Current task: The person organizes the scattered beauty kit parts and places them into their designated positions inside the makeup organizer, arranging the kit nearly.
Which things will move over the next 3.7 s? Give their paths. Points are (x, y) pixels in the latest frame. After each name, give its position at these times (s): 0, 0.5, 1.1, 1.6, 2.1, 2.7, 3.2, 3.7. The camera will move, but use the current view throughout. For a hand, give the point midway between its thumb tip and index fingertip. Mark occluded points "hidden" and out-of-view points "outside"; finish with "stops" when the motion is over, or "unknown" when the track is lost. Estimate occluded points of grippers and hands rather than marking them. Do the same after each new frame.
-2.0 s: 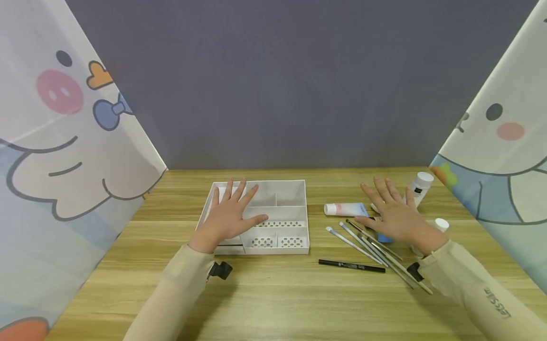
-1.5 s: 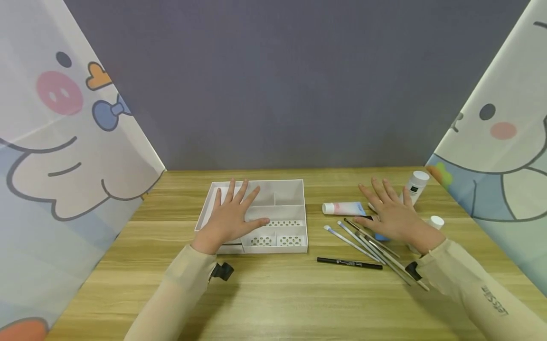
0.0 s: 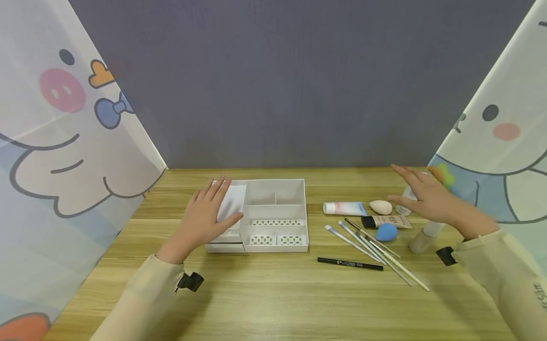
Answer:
white bottle with black label: (411, 193) (411, 193) (411, 193) (411, 193) (413, 193) (412, 193) (416, 189) (413, 177)
left hand: (232, 198) (205, 202) (196, 215) (198, 218) stops
right hand: (397, 182) (421, 172) (434, 169) (431, 177) (430, 180) (429, 179) (433, 173) (430, 159)

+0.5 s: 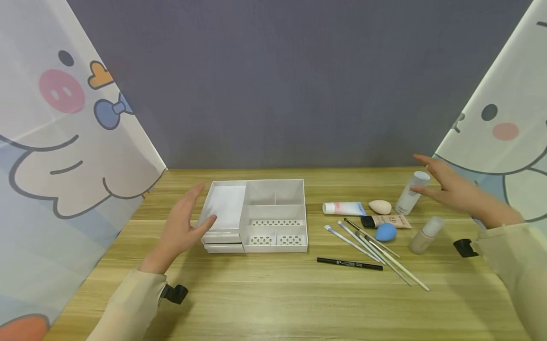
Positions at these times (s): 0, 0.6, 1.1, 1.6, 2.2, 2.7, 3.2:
white bottle with black label: (412, 193) (412, 193) (412, 193) (412, 192) (411, 193) (415, 189) (411, 176)
left hand: (204, 203) (196, 216) (197, 219) stops
right hand: (420, 172) (433, 169) (430, 176) (429, 179) (428, 178) (432, 173) (429, 159)

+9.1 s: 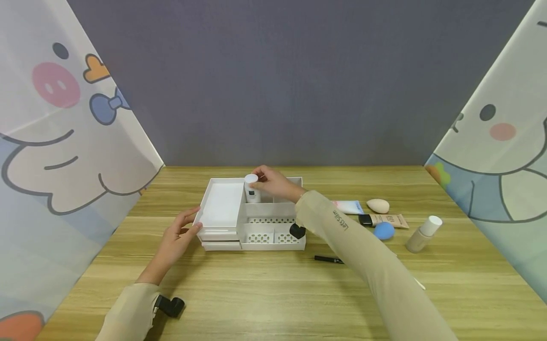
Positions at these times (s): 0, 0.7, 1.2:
right hand: (248, 182) (260, 163) (279, 154)

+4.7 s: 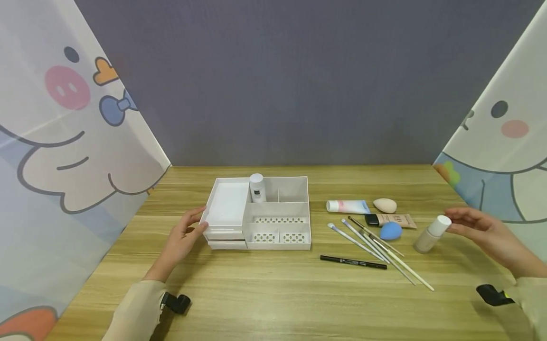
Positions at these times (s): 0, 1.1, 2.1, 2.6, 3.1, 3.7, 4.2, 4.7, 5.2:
beige foundation bottle with white cap: (432, 234) (431, 233) (418, 210) (403, 200) (385, 197) (371, 196) (360, 191) (338, 187) (312, 182)
right hand: (458, 224) (448, 224) (435, 195) (417, 183) (397, 179) (382, 176) (370, 171) (345, 166) (314, 163)

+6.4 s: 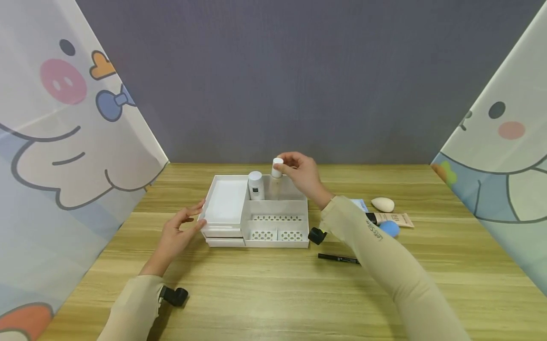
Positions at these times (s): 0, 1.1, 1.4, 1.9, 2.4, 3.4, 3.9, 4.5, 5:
beige foundation bottle with white cap: (275, 179) (271, 192) stops
right hand: (275, 162) (267, 181) (267, 184) (267, 183) (270, 179) (308, 167) (331, 172) (352, 187) (358, 198)

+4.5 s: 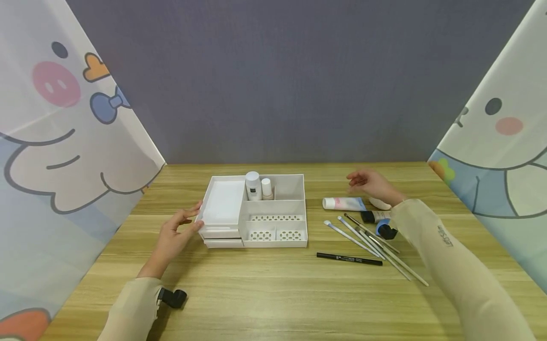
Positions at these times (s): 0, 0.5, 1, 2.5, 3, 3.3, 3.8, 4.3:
pink and blue cream tube: (344, 204) (344, 204) (344, 203) (339, 199) (334, 194) (333, 189) (335, 184) (332, 177)
right hand: (350, 185) (356, 196) (358, 205) (357, 194) (349, 183) (345, 178) (344, 171) (341, 160)

